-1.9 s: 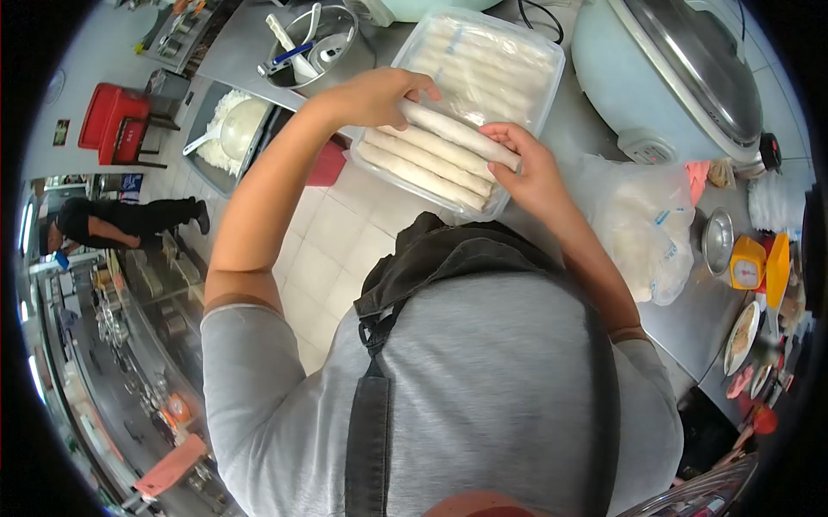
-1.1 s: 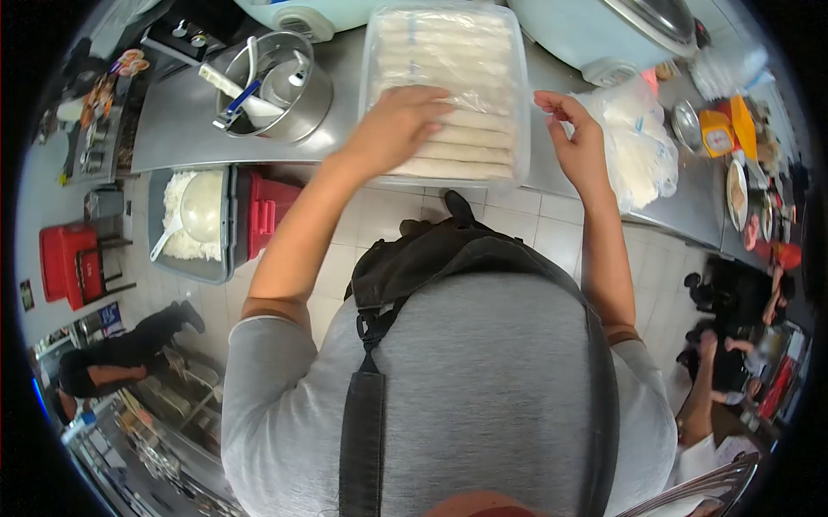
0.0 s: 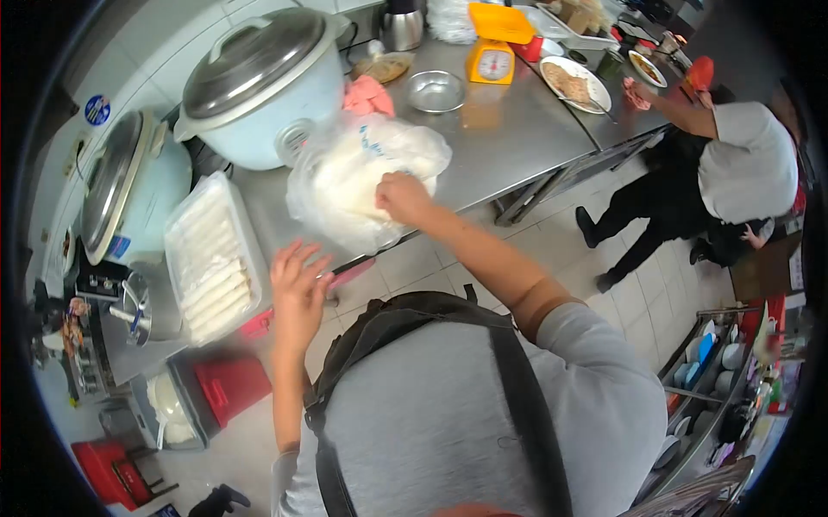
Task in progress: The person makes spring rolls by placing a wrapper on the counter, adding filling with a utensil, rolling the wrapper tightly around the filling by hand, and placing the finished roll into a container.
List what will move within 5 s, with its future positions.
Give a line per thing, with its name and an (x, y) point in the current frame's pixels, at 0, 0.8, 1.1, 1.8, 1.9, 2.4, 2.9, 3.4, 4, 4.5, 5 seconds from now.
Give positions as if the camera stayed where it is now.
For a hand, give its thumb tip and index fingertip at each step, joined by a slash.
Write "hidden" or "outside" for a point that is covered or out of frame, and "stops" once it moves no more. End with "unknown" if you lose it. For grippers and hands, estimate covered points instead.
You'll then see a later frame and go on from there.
round white spring roll wrapper: hidden (381, 214) (382, 209) (372, 143) (388, 148) (502, 124) (509, 135) stops
metal spoon: (578, 101) (578, 101) (578, 101) (578, 101) (578, 101) (578, 101) (578, 101) (581, 97) (569, 74) (566, 87) (567, 93)
left hand: (324, 275)/(324, 256) (365, 231)/(360, 203) (362, 222)/(358, 221) (342, 138)/(330, 112) (349, 149)/(337, 124) (457, 121)/(460, 111) (508, 144)/(507, 129) (569, 97)/(568, 90) (557, 86)/(564, 75) (554, 92)/(565, 83) (556, 98)/(566, 90)
right hand: (380, 205)/(383, 203) (386, 222)/(383, 211) (382, 216)/(384, 207) (387, 114)/(384, 118) (385, 92)/(381, 98) (550, 91)/(544, 96) (557, 130)/(552, 121) (610, 116)/(614, 106) (623, 119)/(618, 110) (621, 116)/(608, 99) (626, 117)/(615, 103)

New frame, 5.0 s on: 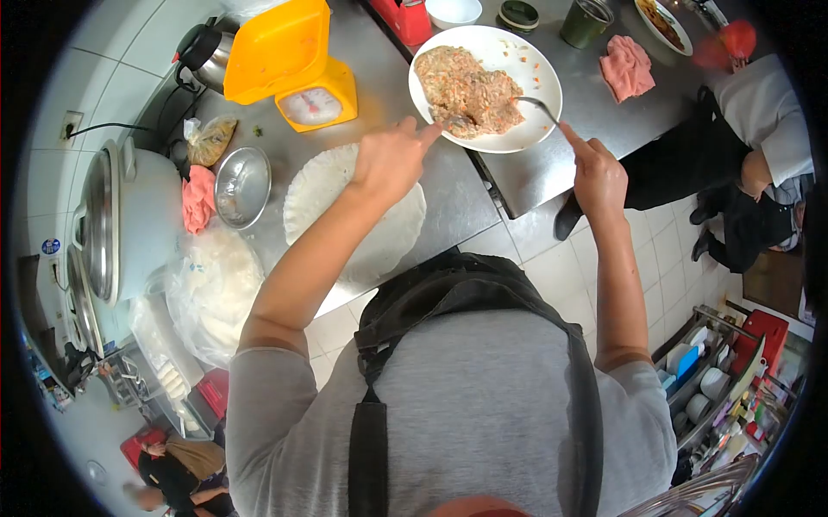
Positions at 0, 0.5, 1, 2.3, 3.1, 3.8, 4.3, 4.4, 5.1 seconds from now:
metal spoon: (449, 121) (459, 115) (473, 58) (491, 83) (444, 75) (456, 105) (463, 119) (453, 118) (451, 115)
metal fork: (540, 107) (541, 110) (545, 71) (530, 86) (535, 123) (516, 132) (521, 128) (538, 128) (499, 136)
left hand: (408, 152)/(436, 126) (437, 130)/(448, 120) (456, 73)/(471, 60) (464, 109)/(477, 91) (398, 117)/(421, 89) (412, 135)/(437, 114) (424, 135)/(450, 122) (411, 136)/(438, 123) (407, 135)/(427, 119)
right hand: (580, 158)/(559, 127) (576, 142)/(559, 121) (583, 99)/(563, 82) (565, 120)/(548, 96) (575, 164)/(554, 139) (559, 166)/(537, 142) (570, 159)/(542, 133) (582, 163)/(555, 135) (550, 165)/(523, 142)

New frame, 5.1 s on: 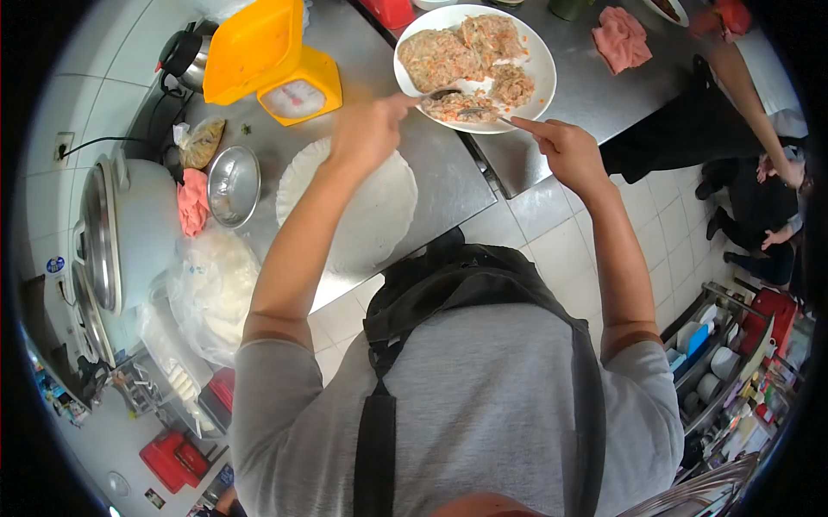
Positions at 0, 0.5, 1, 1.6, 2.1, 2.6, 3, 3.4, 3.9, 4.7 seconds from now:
metal spoon: (436, 96) (438, 100) (222, 35) (220, 59) (339, 61) (452, 86) (464, 117) (206, 25) (216, 52) (210, 62)
metal fork: (489, 114) (508, 102) (642, 79) (581, 83) (532, 108) (537, 124) (530, 122) (612, 52) (576, 61) (351, 7)
portion of minced meat filling: (463, 109) (460, 100) (248, 3) (258, 49) stops
left hand: (391, 119)/(412, 101) (415, 106)/(426, 101) (197, 57)/(210, 43) (195, 103)/(206, 74) (197, 106)/(200, 82) (425, 104)/(442, 91) (437, 117)/(450, 109) (186, 56)/(196, 34) (194, 95)/(201, 71) (189, 99)/(196, 75)
right hand: (545, 141)/(514, 118) (566, 143)/(539, 117) (656, 132)/(649, 100) (618, 137)/(608, 115) (582, 146)/(567, 128) (578, 145)/(564, 132) (583, 148)/(563, 135) (641, 115)/(632, 83) (609, 118)/(600, 92) (435, 21)/(400, 1)

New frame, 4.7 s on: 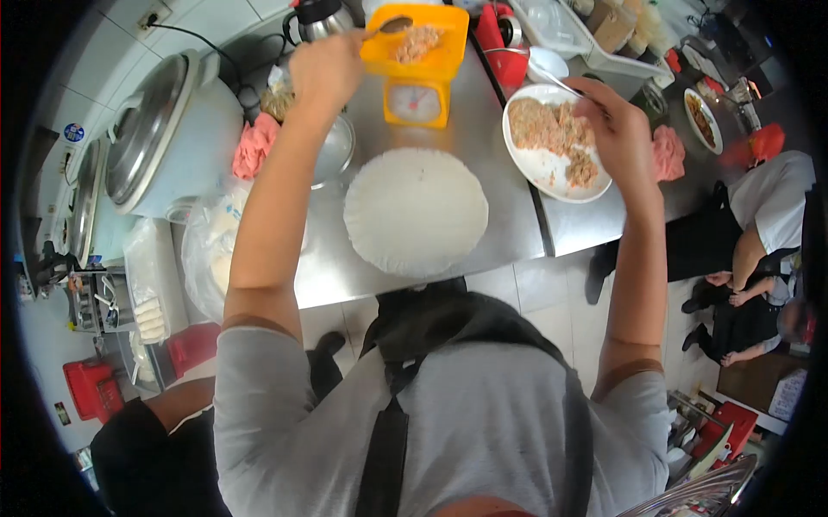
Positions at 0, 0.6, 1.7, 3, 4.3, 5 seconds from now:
metal spoon: (386, 28) (366, 21) (389, 29) (386, 211) (389, 226) (413, 205)
metal fork: (534, 65) (464, 13) (439, 45) (429, 204) (458, 226) (454, 233)
portion of minced meat filling: (418, 43) (418, 43) (413, 37) (404, 210) (418, 223) (422, 221)
left hand: (351, 46)/(364, 31) (335, 16)/(351, 11) (365, 34)/(372, 28) (358, 236)/(370, 222) (354, 257)/(372, 238) (383, 234)/(394, 222)
right hand: (583, 106)/(569, 81) (518, 21)/(494, 13) (486, 43)/(471, 42) (480, 233)/(459, 218) (498, 262)/(484, 246) (495, 259)/(481, 246)

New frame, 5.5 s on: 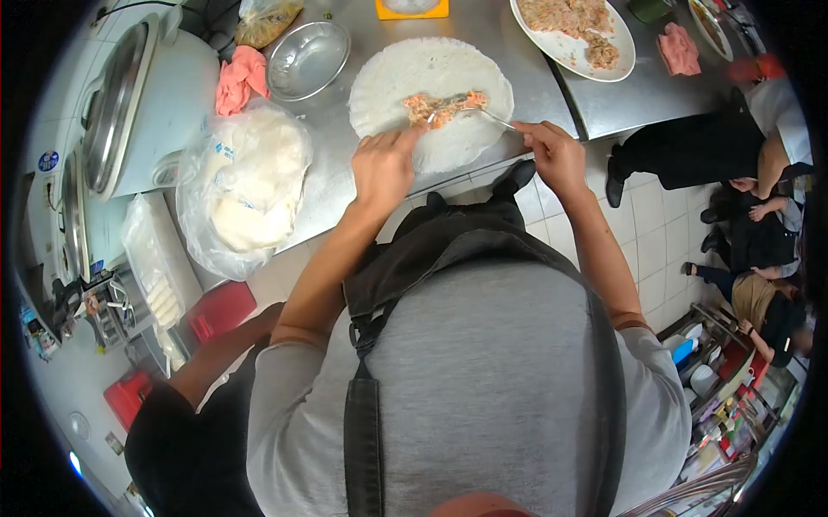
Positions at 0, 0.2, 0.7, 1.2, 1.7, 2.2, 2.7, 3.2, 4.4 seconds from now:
metal spoon: (440, 109) (439, 93) (448, 110) (460, 110) (445, 93) (394, 112) (411, 107) (398, 115) (424, 116)
metal fork: (490, 115) (496, 115) (513, 116) (500, 120) (502, 121) (486, 123) (434, 121) (451, 131) (465, 122)
left hand: (401, 145)/(422, 129) (401, 133)/(419, 114) (410, 142)/(430, 125) (422, 135)/(441, 123) (399, 136)/(419, 116) (352, 149)/(373, 126) (367, 142)/(388, 120) (369, 140)/(387, 120) (389, 144)/(407, 128)
right hand: (532, 140)/(515, 125) (545, 140)/(525, 124) (559, 143)/(544, 127) (534, 141)/(524, 127) (542, 146)/(532, 132) (526, 149)/(515, 136) (475, 146)/(460, 132) (495, 153)/(479, 140) (502, 145)/(490, 131)

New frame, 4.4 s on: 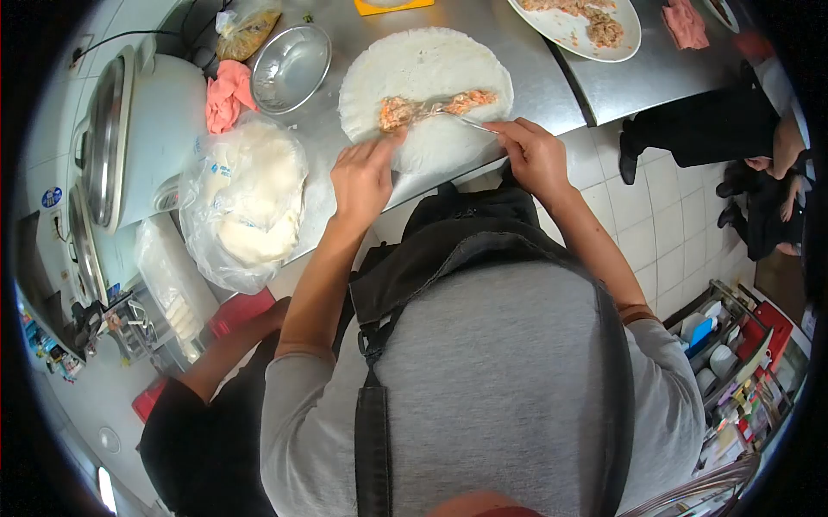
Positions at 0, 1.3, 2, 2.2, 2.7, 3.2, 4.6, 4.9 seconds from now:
metal spoon: (417, 116) (375, 122) (358, 134) (352, 135) (377, 132) (350, 132) (415, 116) (419, 115)
metal fork: (461, 118) (422, 121) (455, 112) (435, 130) (443, 121) (413, 131) (498, 106) (468, 112)
left hand: (383, 149)/(400, 130) (345, 164)/(358, 144) (333, 167)/(343, 145) (326, 167)/(336, 150) (344, 171)/(356, 154) (327, 167)/(336, 149) (382, 155)/(396, 135) (391, 158)/(406, 137)
right hand: (503, 139)/(488, 126) (467, 142)/(451, 130) (509, 135)/(488, 119) (493, 150)/(472, 135) (499, 143)/(477, 128) (470, 153)/(448, 140) (549, 136)/(530, 118) (519, 141)/(498, 123)

